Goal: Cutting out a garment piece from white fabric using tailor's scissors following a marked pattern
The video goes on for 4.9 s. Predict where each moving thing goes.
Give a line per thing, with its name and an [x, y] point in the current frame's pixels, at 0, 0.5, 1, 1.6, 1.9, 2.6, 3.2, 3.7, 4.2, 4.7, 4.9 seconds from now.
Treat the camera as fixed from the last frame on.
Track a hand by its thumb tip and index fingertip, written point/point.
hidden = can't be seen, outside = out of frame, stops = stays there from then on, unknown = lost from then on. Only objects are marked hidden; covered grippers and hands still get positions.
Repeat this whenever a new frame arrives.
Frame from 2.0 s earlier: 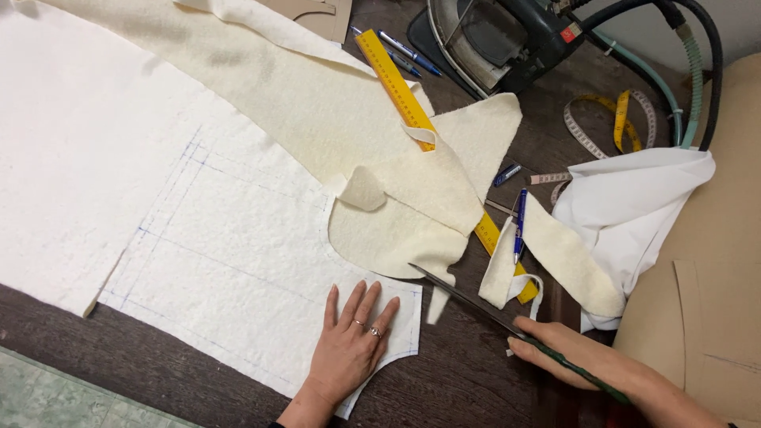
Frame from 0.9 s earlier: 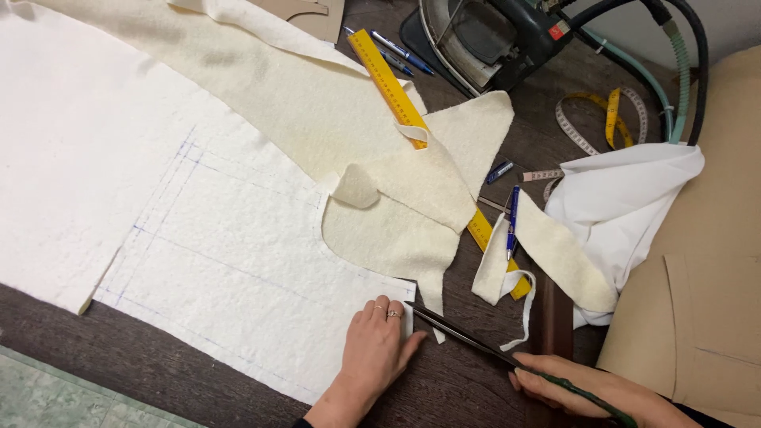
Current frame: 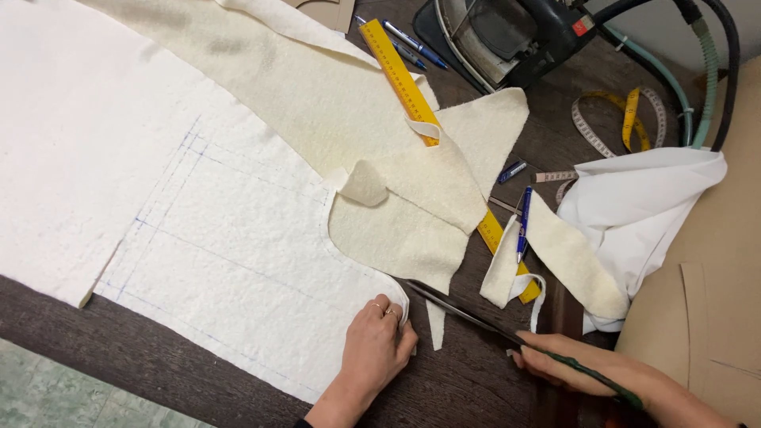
green-handled tailor's scissors: [517, 340] [463, 313] [459, 310] [454, 308] [452, 310] [449, 312] [437, 311] [432, 315] [429, 322] [415, 325] [416, 328]
left hand: [406, 324]/[397, 328] [406, 326]/[396, 327] [364, 295]/[358, 281] [343, 272]/[325, 230] [343, 272]/[324, 230] [342, 272]/[323, 230] stops
right hand: [522, 355]/[520, 371] [461, 327]/[463, 331] [455, 326]/[462, 327] [448, 323]/[462, 326] [442, 321]/[467, 328] [442, 324]/[462, 334] [426, 323]/[445, 331] [422, 325]/[441, 336] [422, 333]/[438, 345] [404, 333]/[423, 347] [403, 336]/[424, 346]

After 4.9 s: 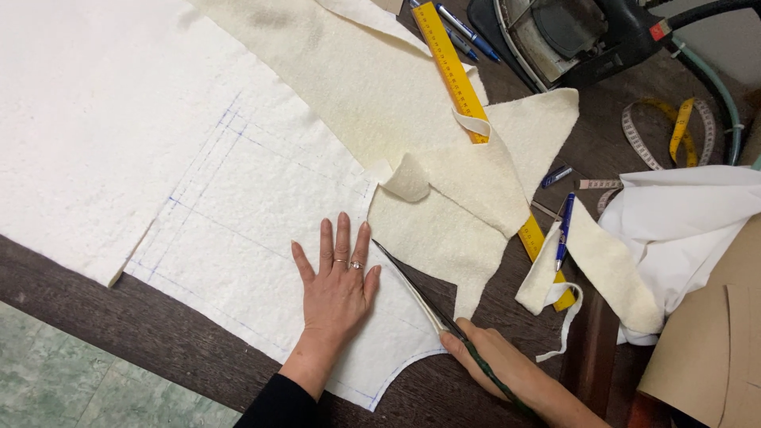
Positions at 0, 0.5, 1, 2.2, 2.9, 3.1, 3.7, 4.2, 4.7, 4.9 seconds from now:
green-handled tailor's scissors: [454, 329] [451, 333] [442, 337] [425, 336] [503, 373] [513, 379] [535, 401] [529, 409] [513, 393] [508, 389]
left hand: [379, 268]/[367, 224] [379, 267]/[370, 225] [378, 269]/[367, 226] [376, 269]/[361, 224] [393, 278]/[372, 227] [403, 289]/[380, 238] [454, 338]/[434, 285] [477, 341]/[444, 308] [442, 317]/[434, 313] [424, 323]/[413, 323]
right hand: [442, 337]/[461, 348] [439, 339]/[462, 354] [430, 341]/[449, 361] [413, 341]/[428, 361] [501, 376]/[504, 400] [512, 386]/[510, 414] [537, 407]/outside [527, 413]/outside [520, 412]/outside [518, 390]/[505, 413]

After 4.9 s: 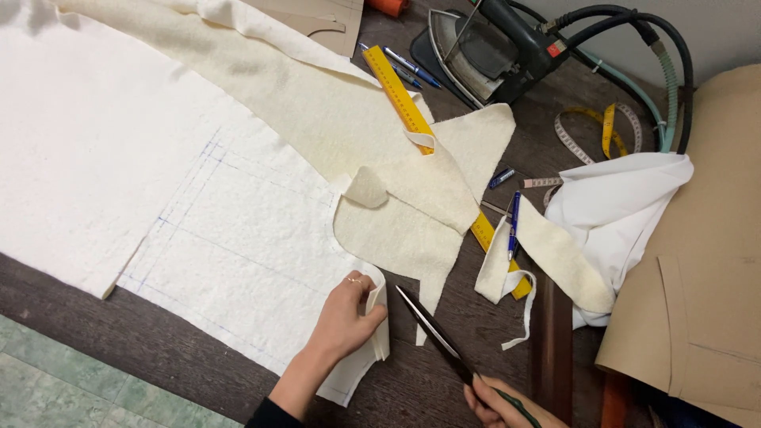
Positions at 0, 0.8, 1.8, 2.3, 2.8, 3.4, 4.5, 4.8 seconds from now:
green-handled tailor's scissors: [466, 371] [389, 318] [378, 323] [368, 324] [362, 326] [354, 331] [324, 319] [319, 320]
left hand: [377, 309]/[367, 309] [330, 311]/[325, 302] [321, 222]/[329, 185] [321, 223]/[329, 186] [321, 225]/[327, 188] [318, 227]/[326, 191] [314, 224]/[326, 192] [313, 221]/[325, 190]
right hand: [473, 370]/[465, 396] [391, 315]/[387, 349] [377, 353]/[394, 331] [367, 344]/[383, 332] [353, 381]/[351, 339] [340, 333]/[346, 358] [307, 315]/[309, 345] [303, 315]/[308, 343]

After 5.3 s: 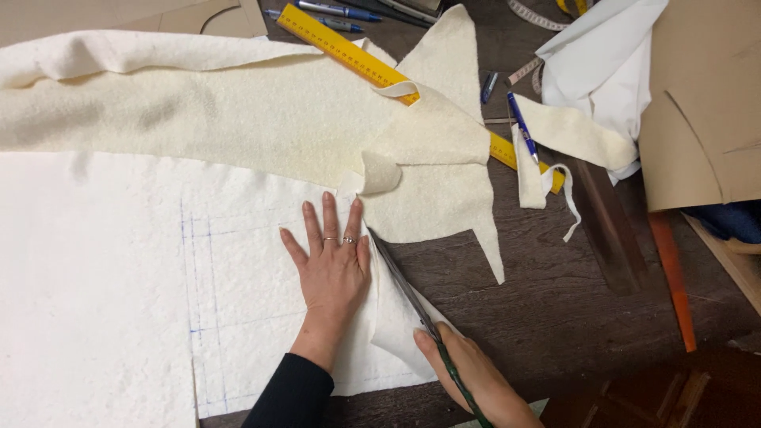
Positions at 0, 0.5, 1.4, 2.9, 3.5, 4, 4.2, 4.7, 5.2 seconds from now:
green-handled tailor's scissors: [429, 326] [415, 322] [406, 319] [398, 315] [396, 316] [397, 302] [392, 299] stops
right hand: [415, 329]/[435, 358] [402, 327]/[419, 350] [396, 323]/[404, 342] [385, 317]/[398, 344] [380, 317]/[392, 340] [387, 314]/[380, 326] [379, 308]/[378, 329] [373, 304]/[371, 313] [375, 305]/[380, 324]

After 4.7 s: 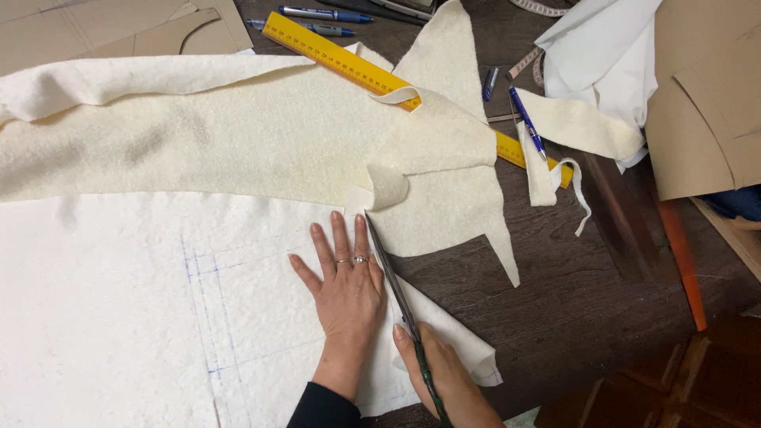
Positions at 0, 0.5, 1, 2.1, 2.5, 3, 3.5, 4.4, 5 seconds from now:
green-handled tailor's scissors: [410, 322] [409, 322] [409, 319] [440, 308] [444, 269] [433, 249] [438, 252] [395, 151] [595, 186]
curled cream fabric offcut: [433, 140] [433, 140] [433, 140] [433, 140] [433, 140] [433, 140] [433, 140] [433, 134] [554, 31]
left hand: [372, 256]/[359, 216] [371, 258]/[359, 217] [372, 258]/[359, 218] [372, 257]/[352, 216] [378, 256]/[352, 216] [388, 256]/[354, 217] [389, 256]/[361, 218] [393, 256]/[362, 217] [383, 263]/[356, 228]
right hand: [396, 330]/[392, 336] [397, 329]/[402, 345] [394, 323]/[398, 345] [427, 314]/[437, 319] [427, 280]/[452, 280] [424, 266]/[454, 258] [428, 263]/[455, 266] [414, 171]/[409, 162] [564, 178]/[560, 174]

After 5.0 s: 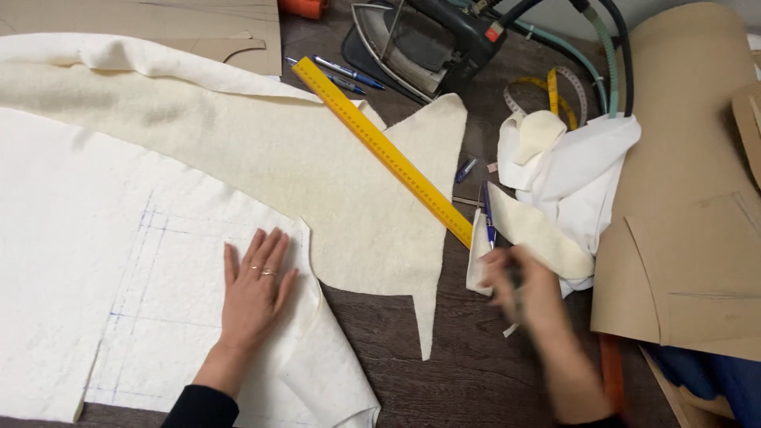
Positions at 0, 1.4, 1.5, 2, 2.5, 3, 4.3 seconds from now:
green-handled tailor's scissors: [514, 283] [428, 293] [428, 294] [444, 296] [435, 305] [428, 304] [429, 299]
left hand: [296, 274]/[287, 235] [313, 297]/[276, 258] [319, 301]/[280, 264] [316, 340]/[289, 299] [335, 341]/[312, 298] [337, 341]/[314, 299] [388, 352]/[393, 326]
right hand: [488, 265]/[488, 261] [409, 304]/[419, 311] [409, 306]/[419, 312] [425, 310]/[438, 313] [418, 323]/[430, 322] [405, 321]/[424, 318] [415, 319]/[428, 309]

